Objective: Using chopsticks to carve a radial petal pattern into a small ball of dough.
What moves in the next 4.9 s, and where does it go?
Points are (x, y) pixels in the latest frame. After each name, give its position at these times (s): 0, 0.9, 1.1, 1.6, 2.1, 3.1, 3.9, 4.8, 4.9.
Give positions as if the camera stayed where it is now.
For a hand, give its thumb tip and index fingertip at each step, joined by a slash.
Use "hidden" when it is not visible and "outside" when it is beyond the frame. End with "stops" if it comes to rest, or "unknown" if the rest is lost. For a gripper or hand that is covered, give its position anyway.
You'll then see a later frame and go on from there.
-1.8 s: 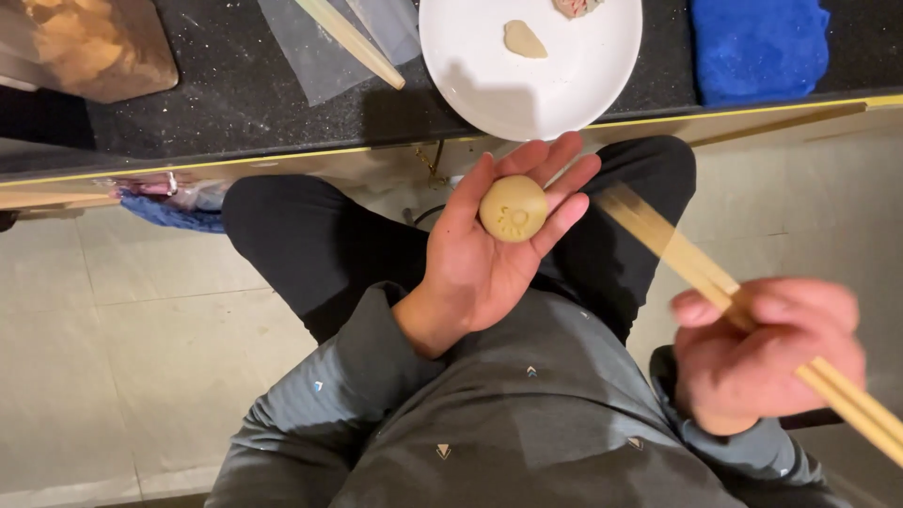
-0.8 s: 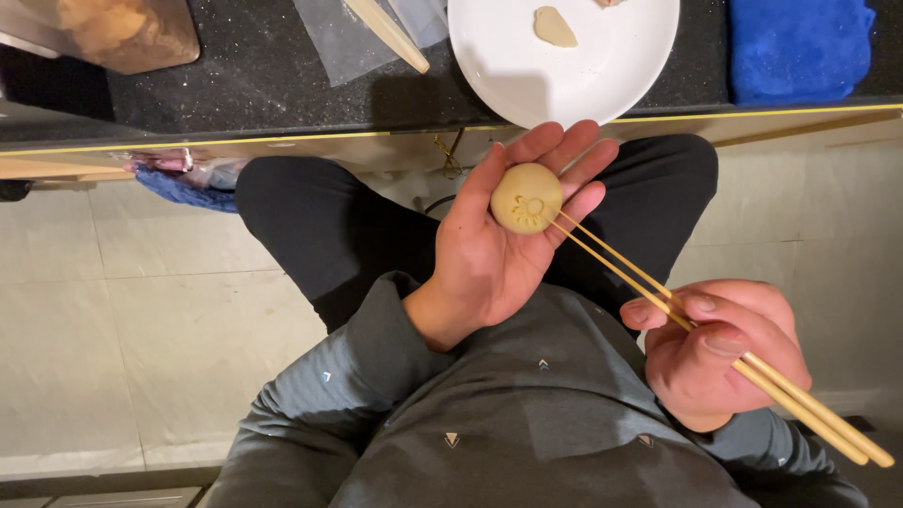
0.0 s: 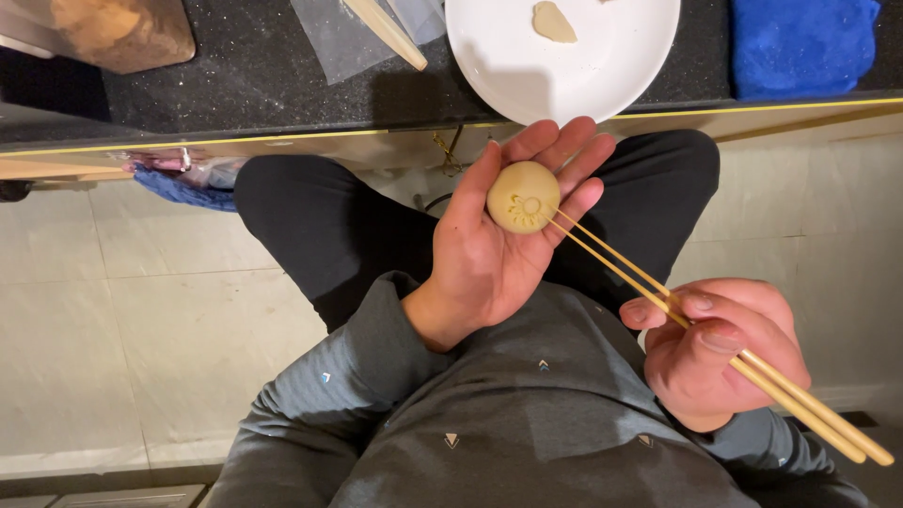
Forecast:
pair of pointed wooden chopsticks: (715, 337) (722, 316) (720, 318) (718, 319) (721, 319) (715, 318) (714, 324) (714, 333) (716, 334)
left hand: (495, 143)/(557, 130) (493, 153)/(550, 133) (494, 153)/(549, 133) (493, 152)/(547, 135) (492, 152)/(545, 135) (489, 149)/(541, 139) (490, 151)/(541, 138) stops
right hand: (720, 322)/(688, 301) (749, 302)/(701, 301) (741, 303)/(696, 303) (734, 302)/(694, 296) (738, 300)/(693, 299) (734, 296)/(684, 300) (730, 306)/(676, 302) (728, 322)/(683, 313) (733, 324)/(687, 314)

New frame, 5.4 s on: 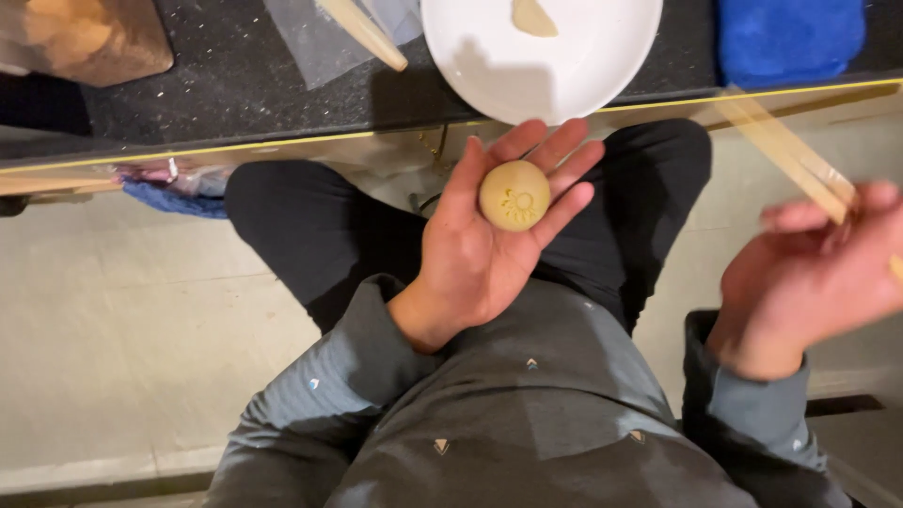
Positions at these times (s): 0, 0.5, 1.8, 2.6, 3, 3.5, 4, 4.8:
pair of pointed wooden chopsticks: (832, 198) (878, 158) (720, 345) (710, 345) (709, 345) (730, 331) (723, 314) (707, 321)
left hand: (476, 141)/(542, 124) (494, 137)/(572, 135) (494, 145)/(562, 150) (492, 146)/(559, 148) (490, 147)/(555, 149) (486, 146)/(547, 135) (485, 148)/(540, 129) (483, 153)/(534, 134)
right hand: (902, 206)/(851, 200) (891, 132)/(866, 147) (737, 346)/(701, 311) (725, 346)/(689, 312) (719, 343)/(686, 310) (766, 322)/(721, 309) (747, 302)/(702, 303) (724, 305)/(682, 294)

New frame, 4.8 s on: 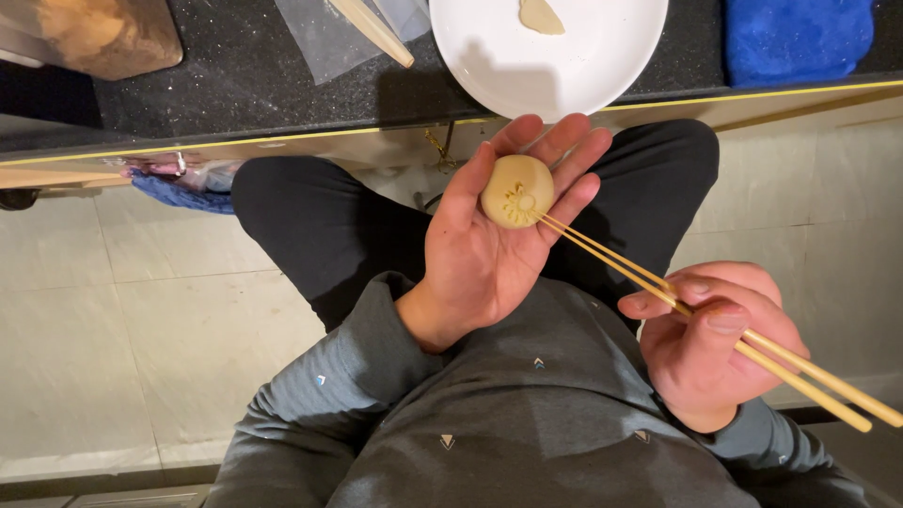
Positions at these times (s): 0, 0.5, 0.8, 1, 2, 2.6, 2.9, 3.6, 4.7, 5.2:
small carved dough ball: (516, 192) (516, 192) (517, 192) (516, 191) (514, 190) (515, 188) (516, 188) (512, 184) (540, 194) (536, 192)
pair of pointed wooden chopsticks: (713, 319) (712, 318) (711, 317) (710, 317) (707, 318) (707, 323) (707, 327) (783, 316) (821, 188) (757, 319)
left hand: (488, 147)/(540, 128) (487, 148)/(537, 129) (487, 147)/(534, 129) (486, 147)/(534, 131) (485, 145)/(529, 129) (485, 146)/(530, 130) (485, 145)/(530, 132) (479, 140)/(531, 128) (526, 142)/(591, 147) (515, 142)/(575, 146)
right hand: (730, 303)/(687, 293) (726, 302)/(685, 290) (727, 301)/(685, 289) (727, 301)/(683, 294) (720, 296)/(676, 293) (720, 307)/(676, 299) (719, 312)/(671, 304) (836, 304)/(792, 308) (815, 158)/(798, 154) (731, 282)/(773, 277)

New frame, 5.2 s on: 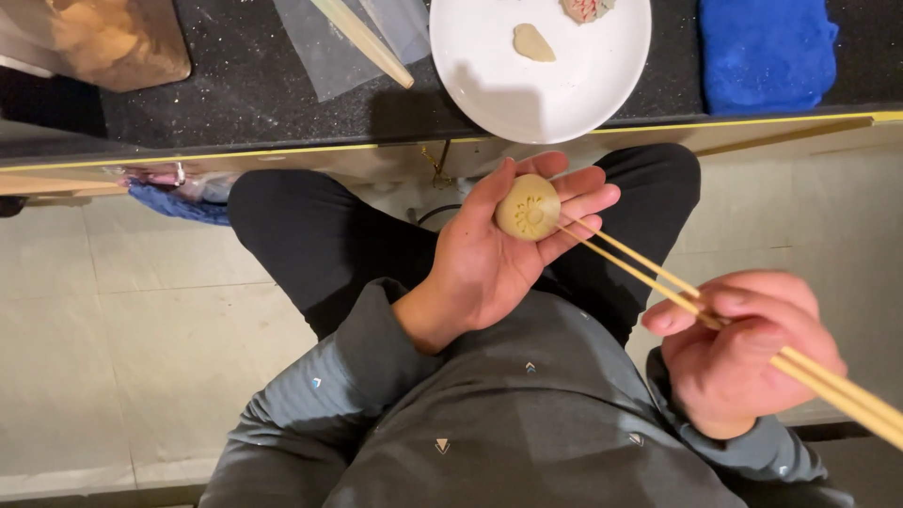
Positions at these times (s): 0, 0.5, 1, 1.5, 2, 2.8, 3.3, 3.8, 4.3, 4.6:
small carved dough ball: (528, 207) (517, 207) (517, 206) (516, 205) (513, 202) stops
pair of pointed wooden chopsticks: (734, 329) (709, 343) (704, 339) (701, 336) (707, 317) (700, 319) (696, 317) stops
left hand: (509, 160)/(564, 165) (497, 162)/(549, 162) (497, 164)/(548, 166) (493, 162)/(544, 164) (489, 163)/(535, 161) (490, 164)/(534, 163) (489, 162)/(533, 163) stops
right hand: (710, 294)/(747, 289) (728, 335)/(692, 312) (716, 328)/(684, 308) (711, 324)/(679, 306) (736, 302)/(694, 313) (719, 303)/(677, 305) (716, 299)/(676, 303) (713, 295)/(675, 307) (712, 298)/(668, 310) (709, 298)/(671, 300)

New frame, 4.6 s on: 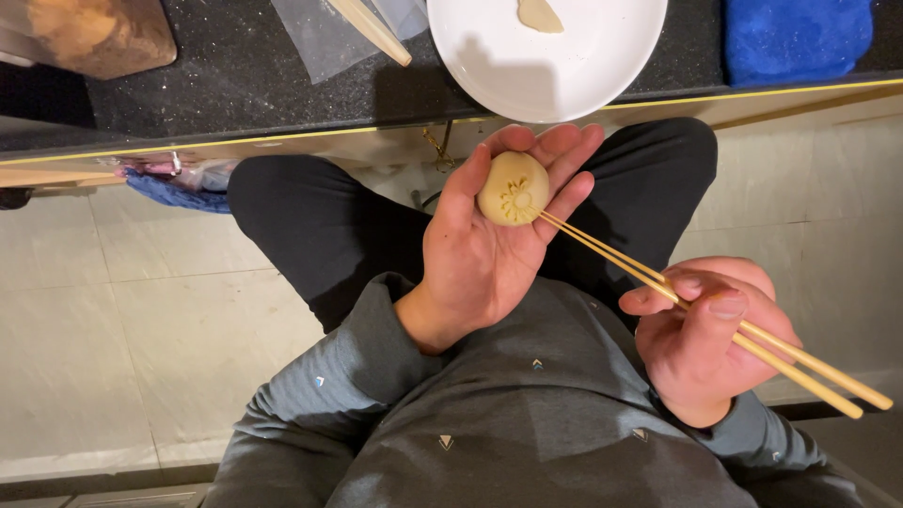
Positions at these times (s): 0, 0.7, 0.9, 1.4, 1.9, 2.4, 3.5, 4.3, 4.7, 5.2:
small carved dough ball: (514, 188) (513, 188) (513, 186) (515, 188) (534, 180) (541, 194) (526, 190) (524, 192) (521, 188) (519, 185)
pair of pointed wooden chopsticks: (707, 310) (707, 319) (704, 319) (753, 326) (836, 112) (843, 156) (723, 336) (714, 335) (721, 332) (716, 312)
left hand: (485, 147)/(532, 145) (483, 145)/(533, 146) (485, 144)/(532, 145) (486, 141)/(543, 130) (504, 140)/(567, 115) (517, 143)/(589, 142) (492, 146)/(554, 143) (489, 149)/(552, 144) (485, 148)/(546, 135) (485, 149)/(536, 124)
right hand: (728, 290)/(686, 290) (725, 306)/(675, 301) (725, 313)/(677, 298) (788, 304)/(764, 303) (872, 88)/(846, 90) (858, 127)/(810, 136) (737, 332)/(703, 310) (723, 329)/(695, 301) (725, 315)/(704, 302) (747, 299)/(695, 298)

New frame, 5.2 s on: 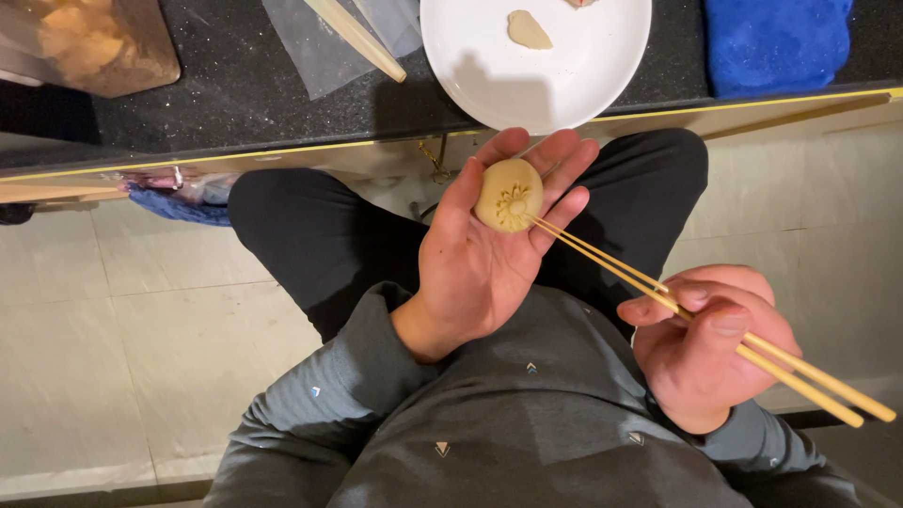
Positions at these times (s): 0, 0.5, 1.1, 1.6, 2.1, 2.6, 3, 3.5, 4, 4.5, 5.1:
small carved dough ball: (509, 196) (508, 196) (506, 196) (504, 197) (503, 196) (502, 196) (503, 195) (505, 193) (505, 193) (507, 190) (529, 194)
pair of pointed wooden chopsticks: (704, 317) (697, 326) (691, 322) (690, 319) (688, 318) (685, 317) (687, 320) (689, 325) (690, 324) (878, 154) (841, 166)
left hand: (476, 162)/(525, 138) (474, 166)/(522, 139) (471, 166)/(519, 141) (470, 167)/(517, 143) (470, 167)/(515, 142) (468, 166)/(513, 141) (469, 164)/(514, 139) (468, 163)/(517, 138) (469, 163)/(516, 138) (470, 159)/(519, 140) (499, 161)/(557, 134)
right hand: (733, 304)/(685, 305) (716, 319)/(676, 302) (711, 311)/(671, 297) (712, 306)/(669, 297) (712, 304)/(665, 300) (709, 301)/(660, 301) (706, 304)/(657, 299) (702, 313)/(660, 306) (706, 313)/(661, 309) outside/(880, 133) (851, 145)/(800, 150)

